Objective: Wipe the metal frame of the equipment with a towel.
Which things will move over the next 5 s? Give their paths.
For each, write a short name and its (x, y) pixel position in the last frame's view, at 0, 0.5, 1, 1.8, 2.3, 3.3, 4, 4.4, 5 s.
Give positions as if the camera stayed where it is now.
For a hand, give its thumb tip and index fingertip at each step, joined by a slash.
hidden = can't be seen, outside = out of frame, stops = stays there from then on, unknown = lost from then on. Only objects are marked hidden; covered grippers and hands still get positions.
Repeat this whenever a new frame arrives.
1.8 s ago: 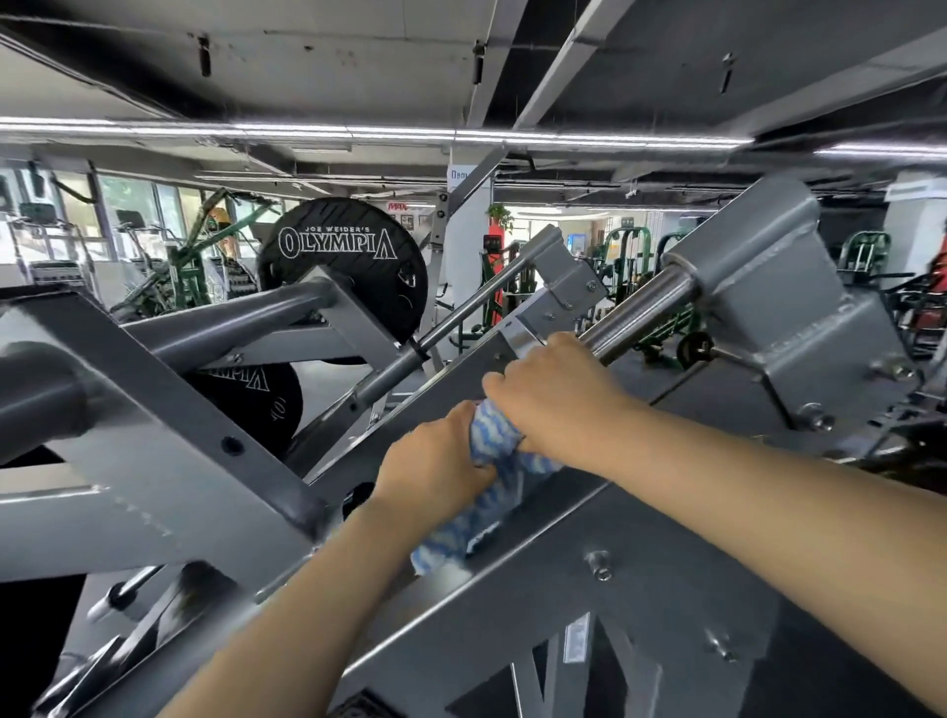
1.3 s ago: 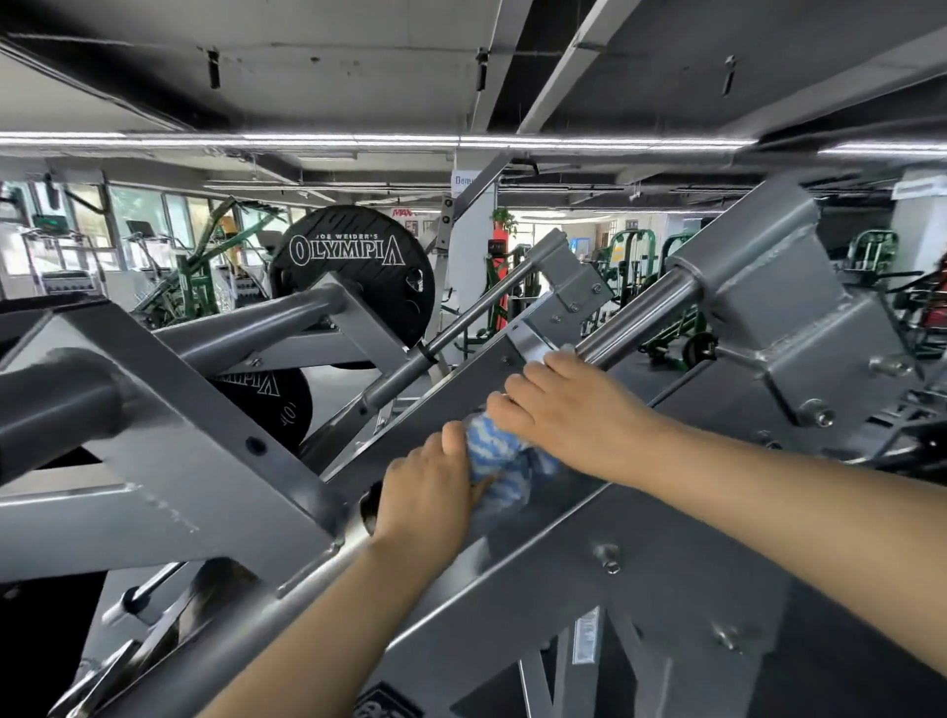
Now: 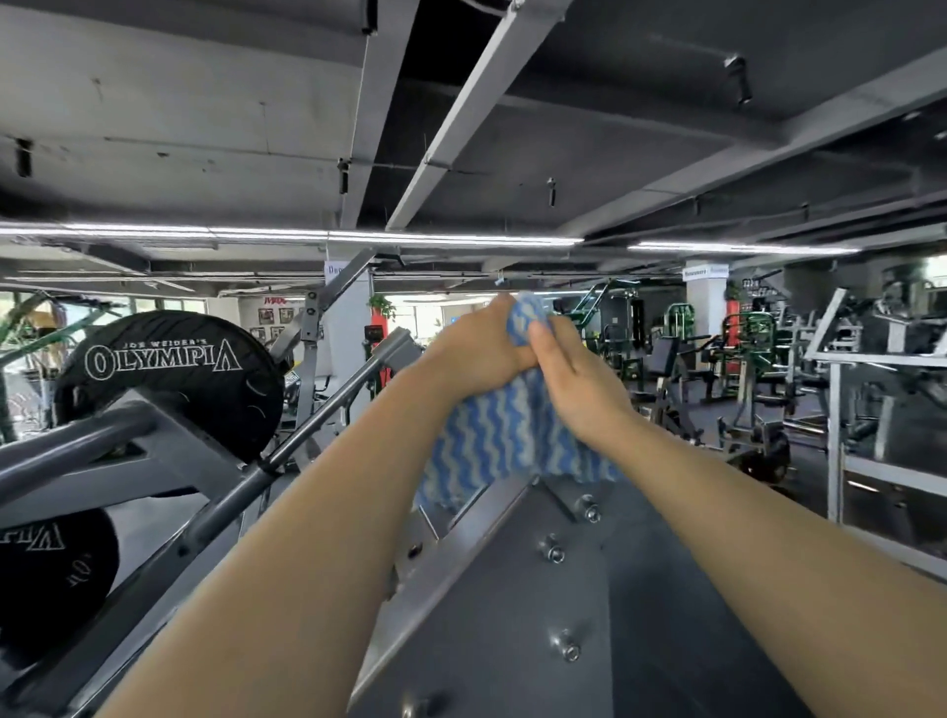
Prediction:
blue and white wavy-striped towel: (503, 417) (519, 397) (511, 435) (381, 710) (438, 614) (606, 457) (654, 449) (610, 454) (625, 489)
left hand: (544, 341)/(518, 310) (557, 385)/(528, 326) (518, 440)/(518, 374) (374, 688)/(341, 634) (452, 607)/(423, 578) (631, 439)/(611, 373) (651, 457)/(581, 396) (653, 461)/(622, 364) (603, 516)/(602, 520)
right hand: (528, 322)/(527, 318) (562, 391)/(580, 364) (534, 448)/(559, 385) (387, 653)/(417, 630) (466, 586)/(467, 542) (673, 423)/(654, 394) (728, 378)/(735, 372) (619, 381)/(593, 391) (624, 507)/(603, 508)

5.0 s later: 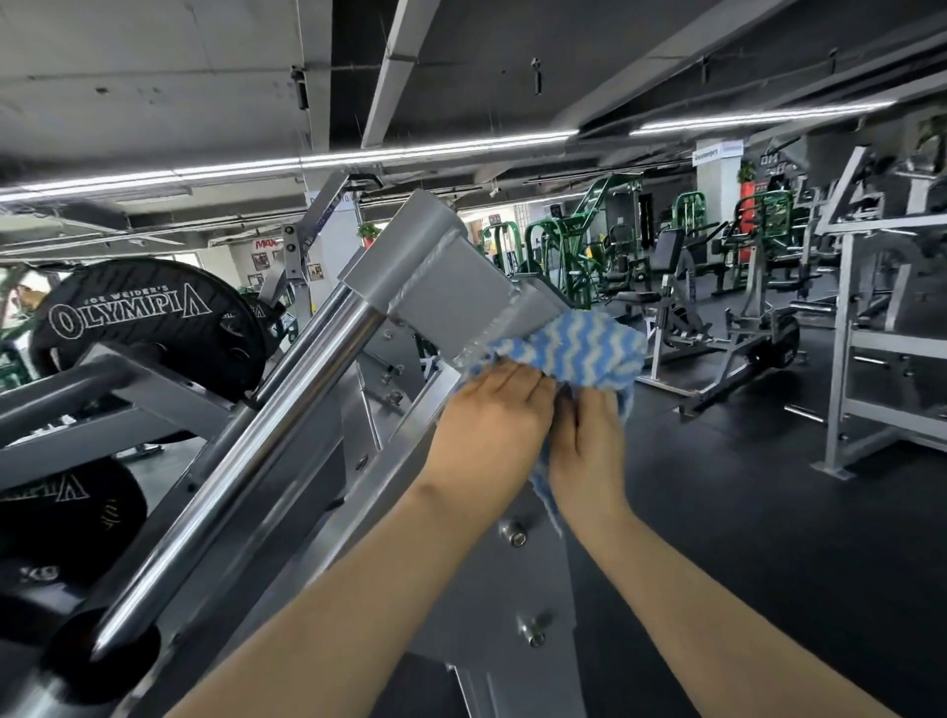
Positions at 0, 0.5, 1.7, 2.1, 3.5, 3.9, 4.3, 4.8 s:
blue and white wavy-striped towel: (562, 378) (542, 426) (536, 429) (521, 462) (407, 567) (399, 558) (391, 548) (469, 597)
left hand: (532, 406)/(538, 410) (485, 426)/(486, 396) (488, 460)/(482, 393) (469, 473)/(475, 398) (344, 611)/(327, 570) unknown
right hand: (564, 396)/(546, 399) (523, 432)/(527, 419) (503, 397)/(526, 411) (512, 488)/(523, 437) (385, 583)/(377, 545) unknown

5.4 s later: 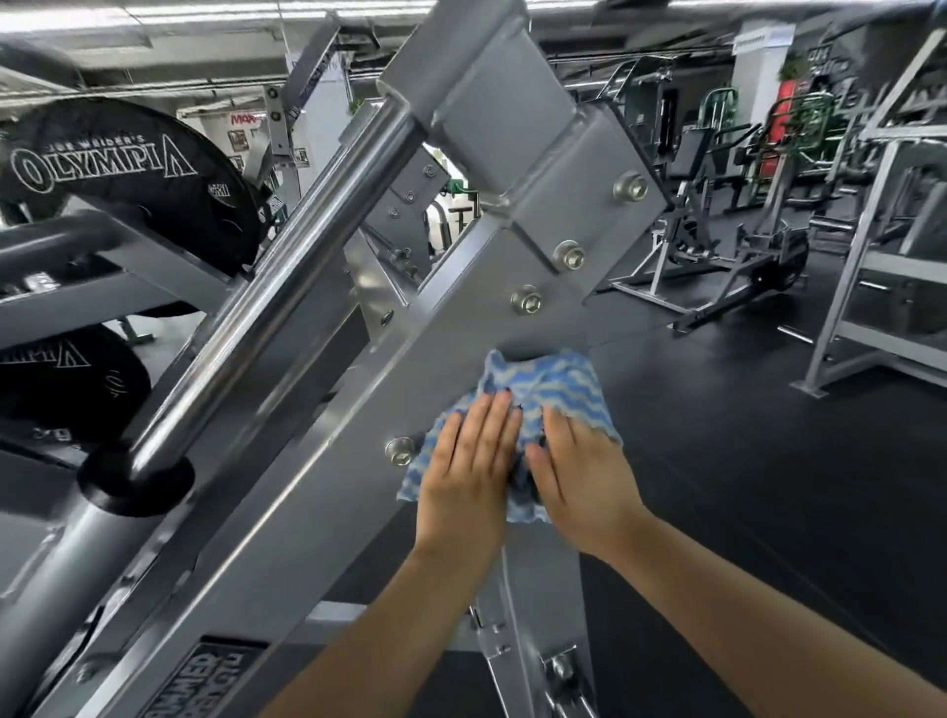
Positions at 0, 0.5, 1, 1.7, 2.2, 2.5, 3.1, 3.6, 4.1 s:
blue and white wavy-striped towel: (525, 429) (541, 432) (531, 460) (463, 506) (408, 489) (375, 511) (319, 516) (265, 589) (336, 519)
left hand: (505, 465)/(512, 396) (517, 447)/(525, 383) (482, 479)/(502, 419) (384, 519)/(369, 495) (351, 501)/(322, 438) (301, 527)/(281, 481) (288, 575)/(216, 486) (270, 622)/(201, 562) (377, 560)/(274, 493)
right hand: (531, 439)/(543, 417) (552, 439)/(566, 418) (564, 516)/(553, 466) (534, 556)/(490, 504) (400, 491)/(409, 420) (338, 458)/(318, 421) (278, 492)/(290, 447) (255, 598)/(216, 531) (363, 529)/(330, 480)

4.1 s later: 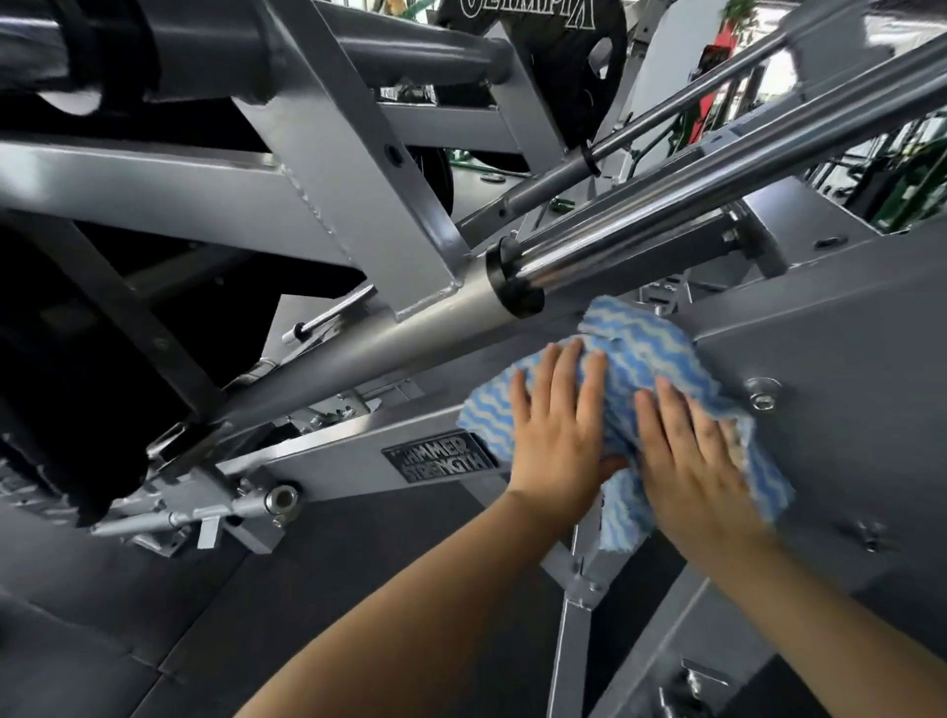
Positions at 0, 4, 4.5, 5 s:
blue and white wavy-striped towel: (621, 412) (330, 481) (324, 482) (296, 495)
left hand: (625, 469)/(585, 355) (293, 503)/(269, 455) (283, 494)/(285, 466) (216, 539)/(219, 506)

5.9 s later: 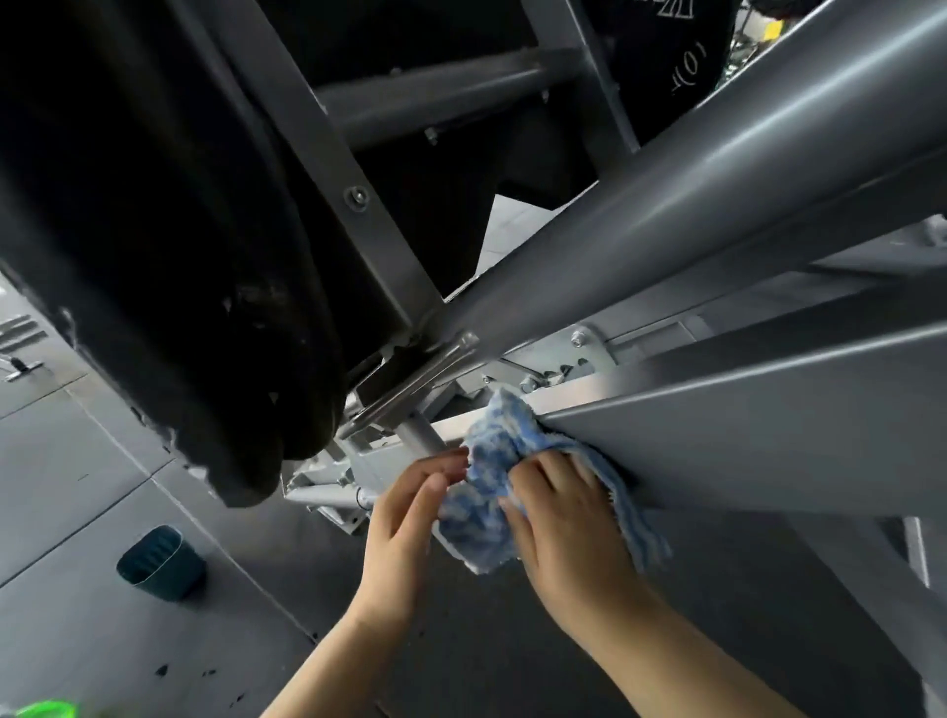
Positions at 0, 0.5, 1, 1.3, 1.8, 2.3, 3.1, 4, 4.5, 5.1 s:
blue and white wavy-striped towel: (525, 481) (458, 529) (425, 465) (418, 497) (392, 459) (400, 448) (403, 491) (432, 486) (553, 473) (552, 513)
left hand: (457, 479)/(473, 470) (425, 490)/(416, 515) (406, 446)/(419, 447) (390, 470)/(385, 510) (387, 490)/(307, 434) (370, 410)/(366, 417) (361, 447)/(355, 452) (492, 497)/(476, 453) (572, 515)/(536, 399) (532, 569)/(548, 509)
right hand: (507, 490)/(516, 502) (451, 535)/(450, 521) (422, 458)/(449, 416) (447, 495)/(445, 477) (446, 368)/(427, 278) (431, 424)/(411, 424) (426, 461)/(428, 465) (461, 519)/(473, 480) (601, 478)/(636, 406) (675, 537)/(673, 523)

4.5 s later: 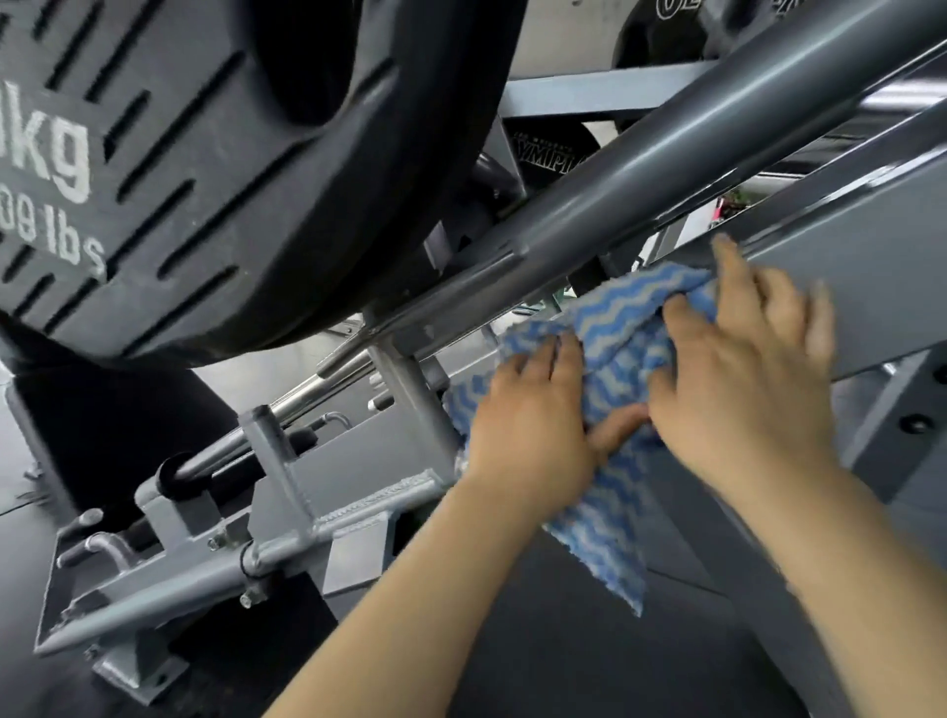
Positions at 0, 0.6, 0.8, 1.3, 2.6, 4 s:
blue and white wavy-striped towel: (599, 392) (612, 421) (589, 437) (545, 451) (547, 452) (447, 474)
left hand: (655, 392)/(567, 334) (626, 448)/(619, 400) (596, 431)/(559, 374) (503, 458)/(504, 428) (522, 455)/(511, 428) (436, 505)/(415, 436)
right hand: (668, 366)/(680, 313) (735, 436)/(736, 412) (650, 418)/(653, 418) (588, 413)/(585, 393) (530, 449)/(616, 384) (414, 495)/(428, 427)

